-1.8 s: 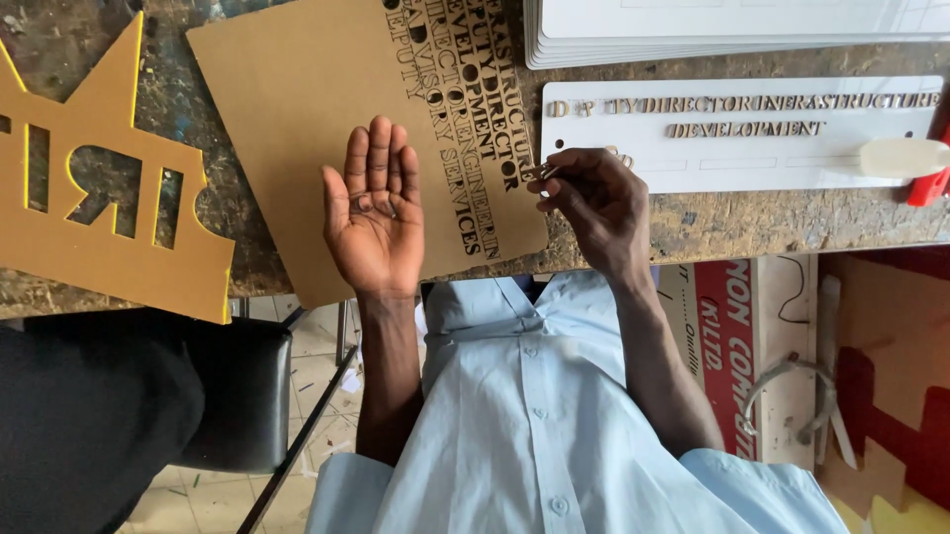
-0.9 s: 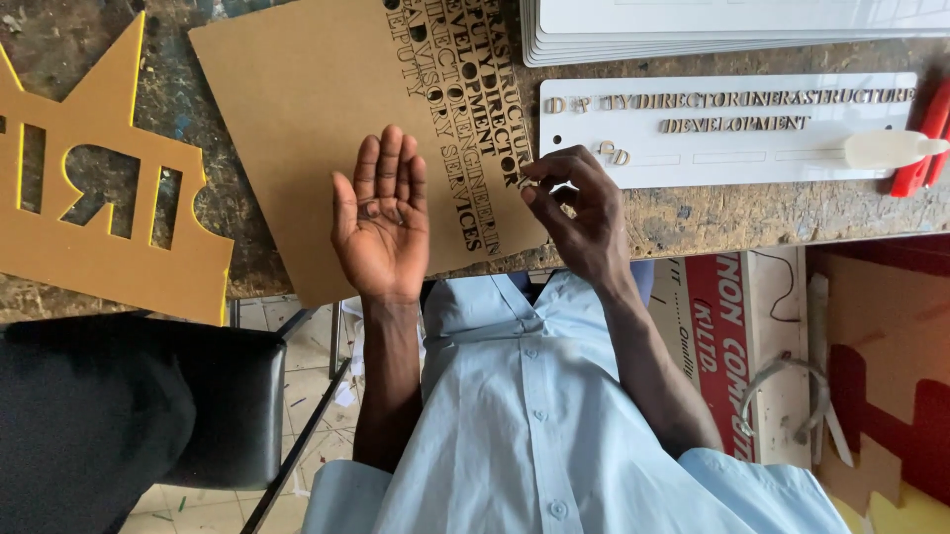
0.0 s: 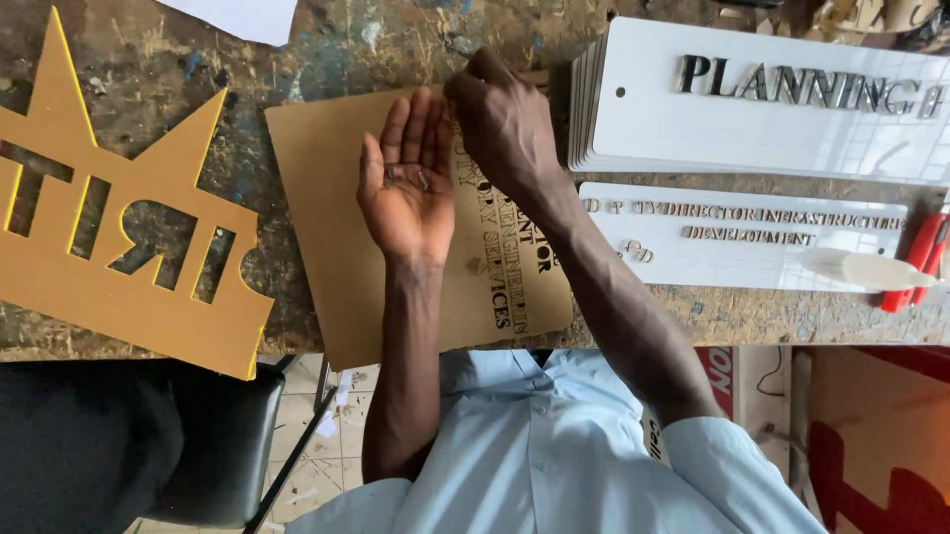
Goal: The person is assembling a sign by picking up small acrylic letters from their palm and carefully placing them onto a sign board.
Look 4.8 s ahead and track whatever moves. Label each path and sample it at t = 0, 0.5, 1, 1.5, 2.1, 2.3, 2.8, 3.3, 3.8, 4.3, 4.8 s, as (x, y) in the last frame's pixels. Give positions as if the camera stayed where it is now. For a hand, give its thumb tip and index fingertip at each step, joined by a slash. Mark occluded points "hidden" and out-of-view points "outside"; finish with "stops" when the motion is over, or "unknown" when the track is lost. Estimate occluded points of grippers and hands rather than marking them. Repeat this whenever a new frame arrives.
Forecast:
bunch of small acrylic letters: (411, 178) (407, 174) (408, 185) (433, 238) (510, 270) (500, 278) (563, 296) (457, 255) (414, 231) (413, 223) (413, 223)
small rounded acrylic letter: (634, 246) (634, 246) (634, 246) (634, 246) (634, 246) (634, 246) (635, 247) (607, 230) (469, 130) (471, 134) (473, 141)
left hand: (366, 139)/(404, 104) (363, 138)/(400, 104) (363, 147)/(398, 111) (386, 201)/(425, 163) (482, 225)/(524, 205) (467, 237)/(503, 225) (548, 251)/(580, 251) (425, 213)/(454, 206) (380, 191)/(401, 183) stops
right hand: (463, 88)/(466, 104) (472, 88)/(466, 94) (541, 128)/(585, 69) (546, 250)/(539, 231) (640, 271)/(637, 255) (703, 267)/(701, 255) (646, 263)/(645, 247) (615, 244)/(609, 235) (481, 133)/(480, 139) (479, 134)/(470, 124) (487, 135)/(486, 127)

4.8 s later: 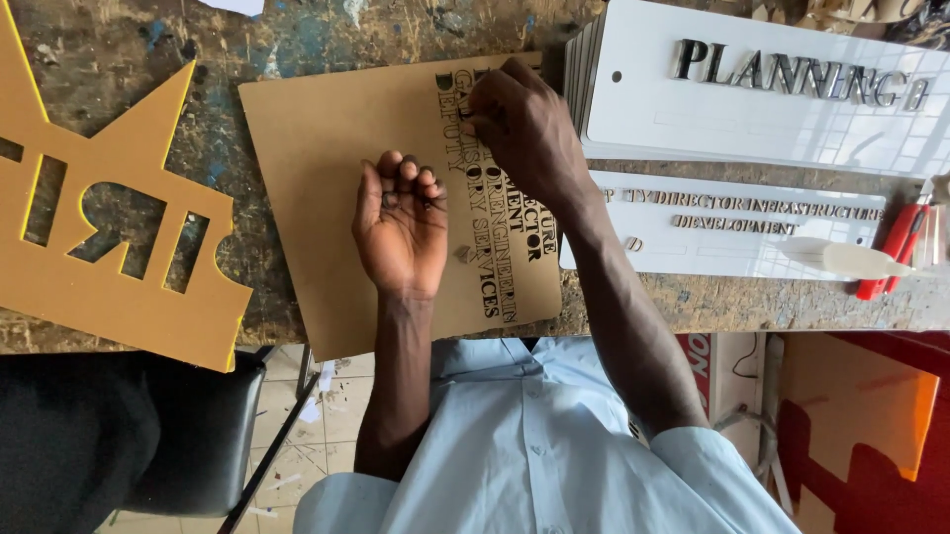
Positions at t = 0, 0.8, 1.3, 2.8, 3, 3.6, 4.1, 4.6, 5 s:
bunch of small acrylic letters: (404, 209) (404, 208) (404, 206) (412, 213) (449, 225) (474, 235) (388, 172) stops
small acrylic letter D: (634, 245) (634, 245) (634, 245) (634, 245) (634, 245) (649, 254) (508, 179) (441, 83) (442, 84)
left hand: (368, 169)/(393, 160) (366, 170)/(395, 159) (367, 169)/(395, 159) (375, 174)/(402, 165) (415, 183)/(444, 176) (444, 193)/(472, 184) (345, 134)/(369, 117) (353, 136)/(373, 124) (354, 135)/(375, 124)
right hand: (481, 118)/(480, 108) (472, 105)/(469, 106) (474, 107)/(471, 107) (542, 196)/(531, 185) (649, 220)/(644, 212) (644, 257)/(649, 247) (517, 197)/(505, 180) (456, 84)/(445, 81) (460, 86)/(442, 66)

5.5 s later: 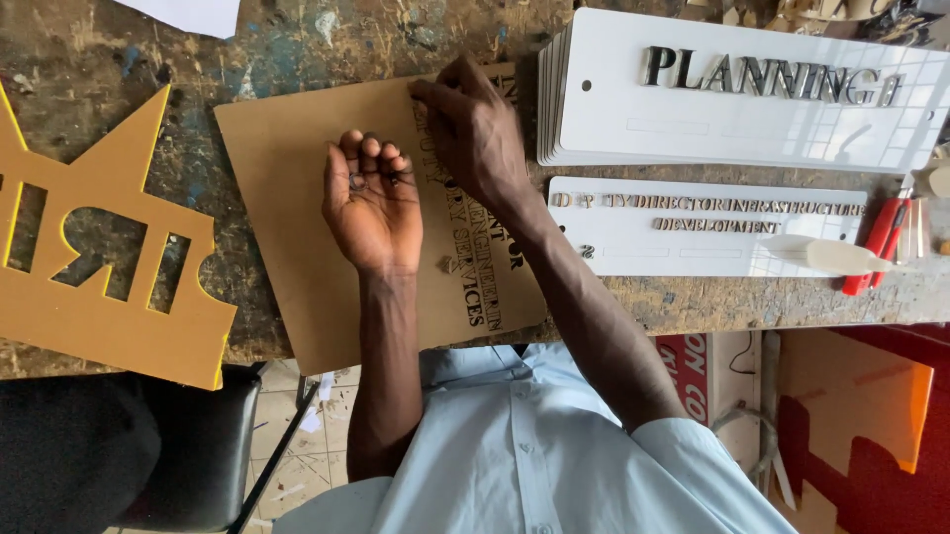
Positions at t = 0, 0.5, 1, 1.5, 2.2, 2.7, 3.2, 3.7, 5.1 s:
bunch of small acrylic letters: (373, 184) (375, 186) (497, 236) (596, 295) (579, 299) (569, 295) (617, 291) (576, 305) (526, 315)
left hand: (332, 152)/(354, 140) (331, 154)/(352, 139) (454, 187)/(513, 157) (592, 246)/(642, 241) (561, 254)/(599, 249) (517, 271)/(536, 272) (485, 251)/(554, 232) (516, 258)/(589, 232) (501, 332)/(505, 307)
right hand: (427, 100)/(414, 90) (454, 122)/(431, 93) (534, 255)/(531, 228) (602, 296)/(604, 276) (600, 300)/(589, 288) (590, 302)/(589, 289) (619, 303)/(623, 285) (581, 306)/(577, 291) (531, 328)/(534, 313)

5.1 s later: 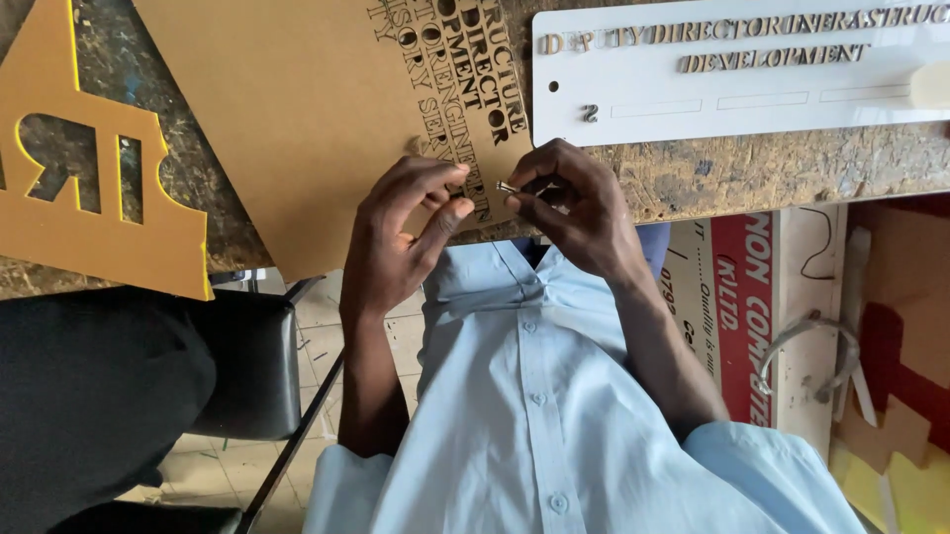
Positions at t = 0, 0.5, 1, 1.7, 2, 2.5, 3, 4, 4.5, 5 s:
bunch of small acrylic letters: (506, 188) (435, 192) (399, 187) (393, 181) (393, 182) (394, 182) (395, 182) (429, 198) stops
left hand: (467, 204)/(468, 172) (430, 198)/(430, 188) (388, 192)/(392, 181) (384, 185)/(386, 175) (387, 185)/(388, 176) (387, 189)/(386, 173) (385, 185)/(387, 173) (423, 202)/(422, 188) stops
right hand: (513, 203)/(516, 185) (483, 208)/(468, 196) (455, 199)/(452, 189) (463, 180)/(444, 177) (459, 186)/(453, 179) (495, 178)/(481, 181) (473, 184)/(458, 185) (451, 184)/(435, 183) (450, 189)/(437, 186) (459, 187)/(440, 184)

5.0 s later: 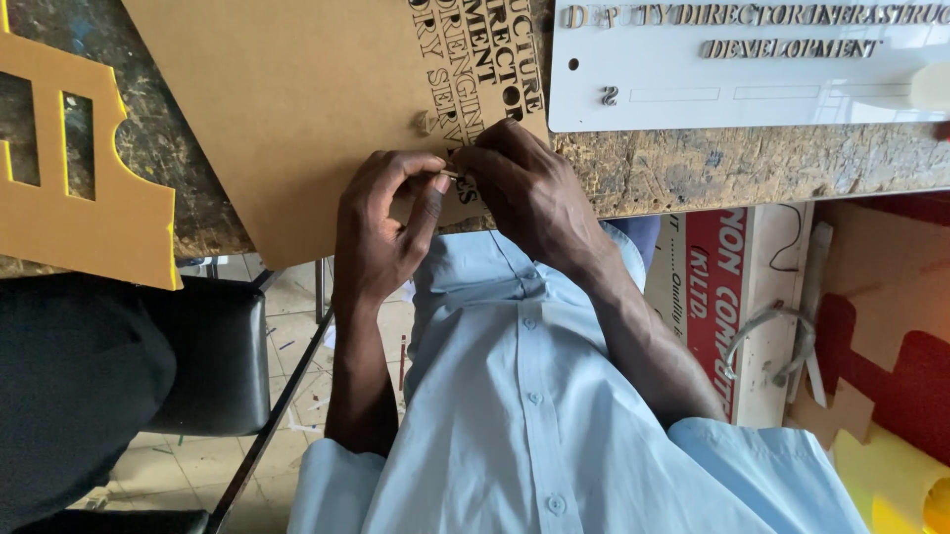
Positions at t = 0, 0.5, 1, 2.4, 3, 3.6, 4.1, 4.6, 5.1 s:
small brown paper-backed letter: (427, 123) (427, 123) (427, 123) (427, 123) (427, 123) hidden hidden (461, 142) (502, 137)
left hand: (442, 177)/(443, 166) (441, 174)/(444, 165) (445, 177)/(447, 166) (423, 148)/(415, 128) (424, 127)/(419, 114) (431, 130)/(420, 118) (424, 130)/(418, 121) (460, 161)/(462, 140) (449, 154)/(446, 131)
right hand: (474, 169)/(454, 165) (476, 166)/(453, 166) (494, 175)/(466, 176) (473, 144)/(455, 153) (466, 144)/(462, 149) (484, 158)/(453, 164) (482, 166)/(451, 165) (472, 164)/(456, 128) (512, 148)/(497, 124)

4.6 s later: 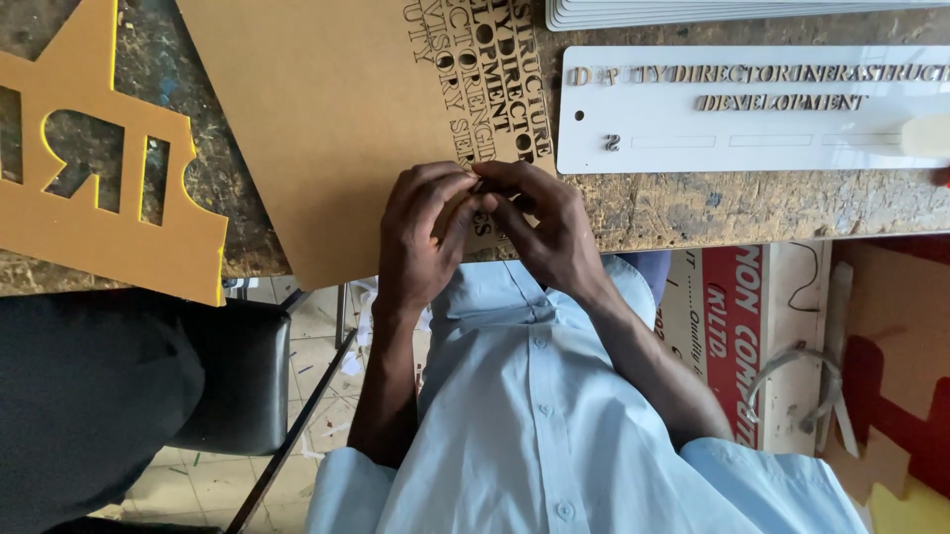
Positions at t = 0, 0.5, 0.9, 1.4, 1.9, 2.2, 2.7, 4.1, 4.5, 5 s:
small brown paper-backed letter: (477, 181) (512, 178) (547, 189) (532, 206) (551, 209) (554, 211) (567, 208) (633, 198) (678, 171) (684, 168)
left hand: (475, 198)/(477, 180) (465, 192)/(463, 171) (427, 204)/(430, 190) (456, 192)/(451, 165) (470, 204)/(454, 164) (481, 207)/(456, 159) (485, 216)/(459, 161) (495, 179)/(490, 151) (590, 87)/(589, 56) (622, 75)/(624, 61)
right hand: (485, 200)/(472, 169) (521, 187)/(508, 166) (557, 201)/(548, 178) (541, 210)/(530, 199) (561, 208)/(552, 197) (559, 212)/(553, 200) (570, 218)/(560, 203) (635, 207)/(630, 192) (674, 181)/(684, 168) (680, 176)/(690, 161)

